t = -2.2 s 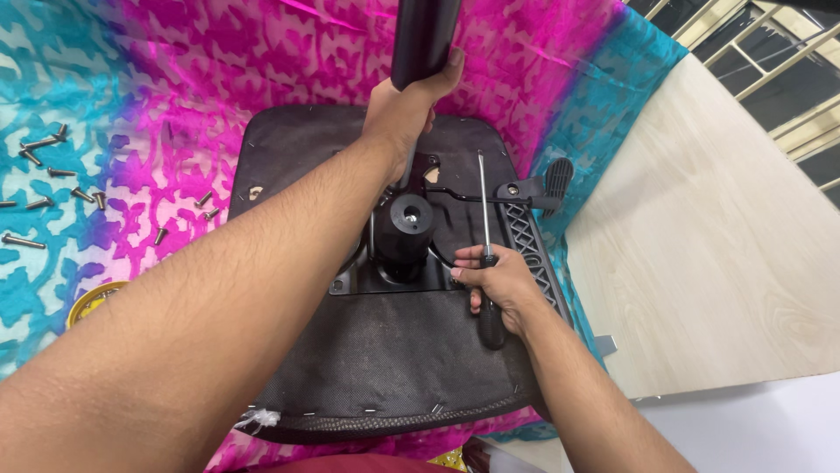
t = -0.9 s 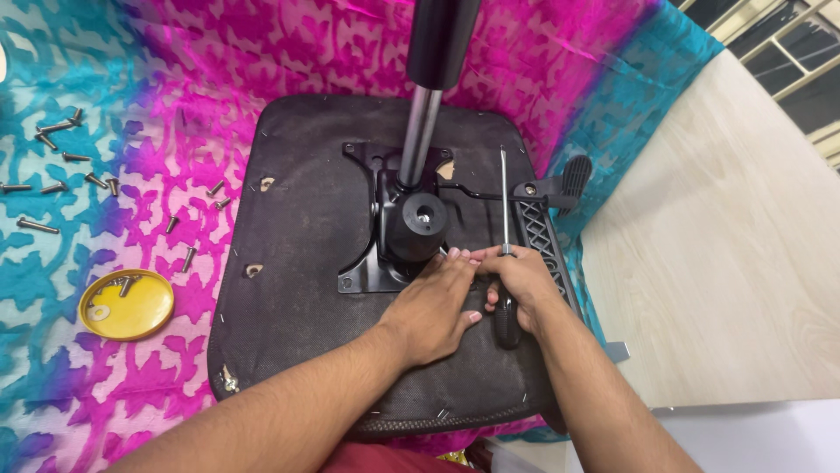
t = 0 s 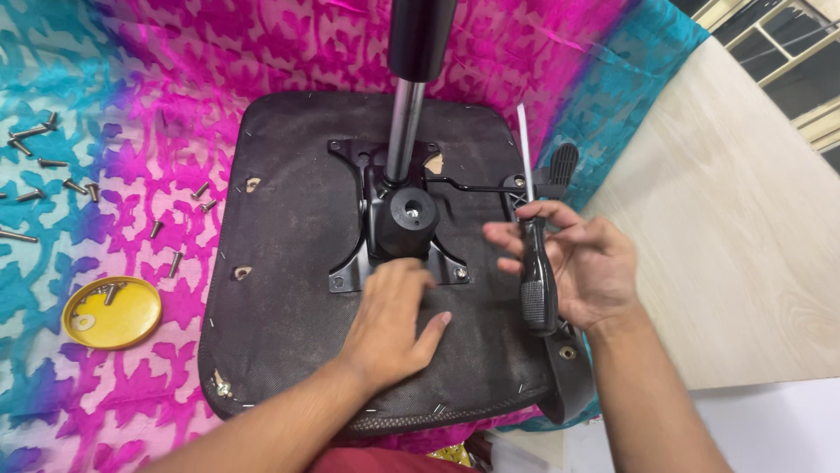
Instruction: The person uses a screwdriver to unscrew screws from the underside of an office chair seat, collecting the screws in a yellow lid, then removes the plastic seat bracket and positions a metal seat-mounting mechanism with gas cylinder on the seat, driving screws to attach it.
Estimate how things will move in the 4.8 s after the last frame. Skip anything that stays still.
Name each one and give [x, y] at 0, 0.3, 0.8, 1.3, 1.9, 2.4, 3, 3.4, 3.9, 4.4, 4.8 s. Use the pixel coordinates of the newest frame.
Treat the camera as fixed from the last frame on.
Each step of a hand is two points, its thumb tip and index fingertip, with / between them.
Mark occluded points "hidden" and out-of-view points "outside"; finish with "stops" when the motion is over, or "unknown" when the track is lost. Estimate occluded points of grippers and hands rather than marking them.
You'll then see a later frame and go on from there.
black-handled screwdriver: [533, 230] [555, 211] [617, 170] [586, 172] [551, 179] [544, 190] [523, 189] [521, 168] [530, 173] [524, 176] [524, 184]
left hand: [447, 316]/[428, 273] [447, 235]/[391, 174] [429, 231]/[411, 196] [428, 234]/[412, 195] [429, 234]/[412, 193] [435, 236]/[415, 201] [581, 134]/[608, 83] [572, 131]/[570, 79] [579, 147]/[584, 85] [569, 150]/[578, 101] [573, 145]/[603, 91]
right hand: [563, 231]/[528, 213] [533, 213]/[556, 176] [646, 127]/[599, 154] [628, 95]/[602, 150] [557, 133]/[563, 173] [515, 177]/[529, 198] [495, 188]/[498, 187] [500, 189]/[514, 173] [514, 196]/[527, 175] [502, 192]/[514, 179] [513, 179]/[518, 176]

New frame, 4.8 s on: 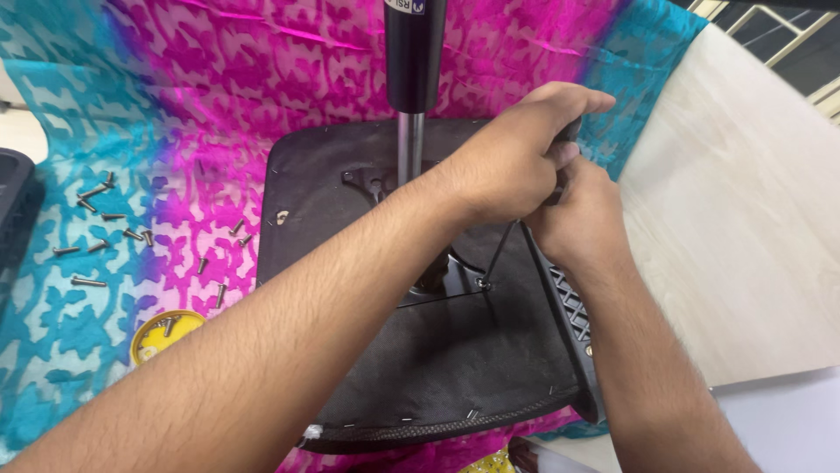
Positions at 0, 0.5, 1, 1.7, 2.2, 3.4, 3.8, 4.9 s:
black-handled screwdriver: [535, 188] [531, 186] [543, 184] [531, 202] [524, 204] [511, 204] [524, 189] [518, 185]
left hand: [579, 146]/[603, 92] [581, 154]/[586, 112] [610, 164]/[565, 117] [465, 241]/[428, 206] [447, 250]/[437, 221] [501, 149]/[520, 151] [546, 161]/[542, 113] [547, 144]/[543, 93]
right hand: [525, 184]/[530, 181] [515, 205]/[518, 193] [523, 208]/[530, 212] [502, 195]/[534, 178] [493, 203]/[524, 186] [492, 200]/[500, 171] [500, 204]/[512, 180] [506, 192]/[512, 169]

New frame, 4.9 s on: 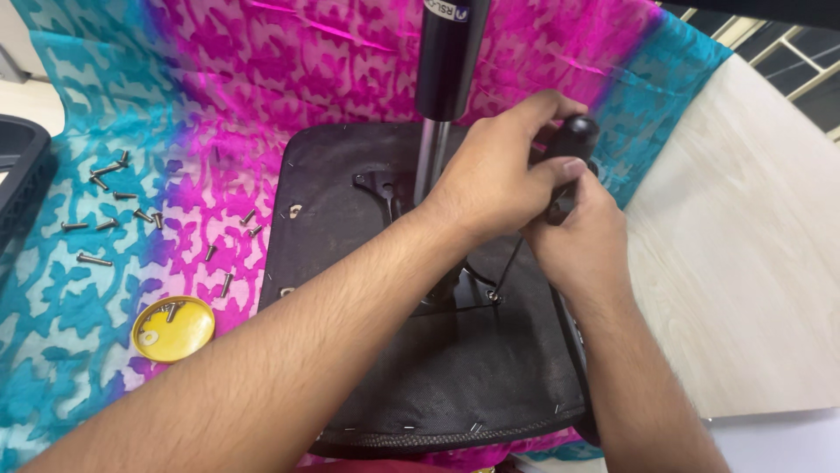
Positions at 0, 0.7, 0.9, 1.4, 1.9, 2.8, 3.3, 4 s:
black-handled screwdriver: [545, 200] [535, 219] [562, 216] [599, 233] [588, 240] [518, 292] [516, 300] [516, 310]
left hand: [579, 162]/[578, 111] [482, 258]/[448, 227] [472, 256]/[455, 223] [473, 255]/[457, 224] [476, 258]/[461, 228] [467, 201]/[428, 166] [474, 128]/[459, 123] [495, 99]/[476, 142]
right hand: [532, 206]/[539, 183] [513, 218]/[545, 185] [540, 209]/[582, 171] [583, 229]/[606, 202] [566, 241]/[583, 224] [478, 261]/[489, 270] [474, 277]/[488, 276] [481, 292]/[488, 284]

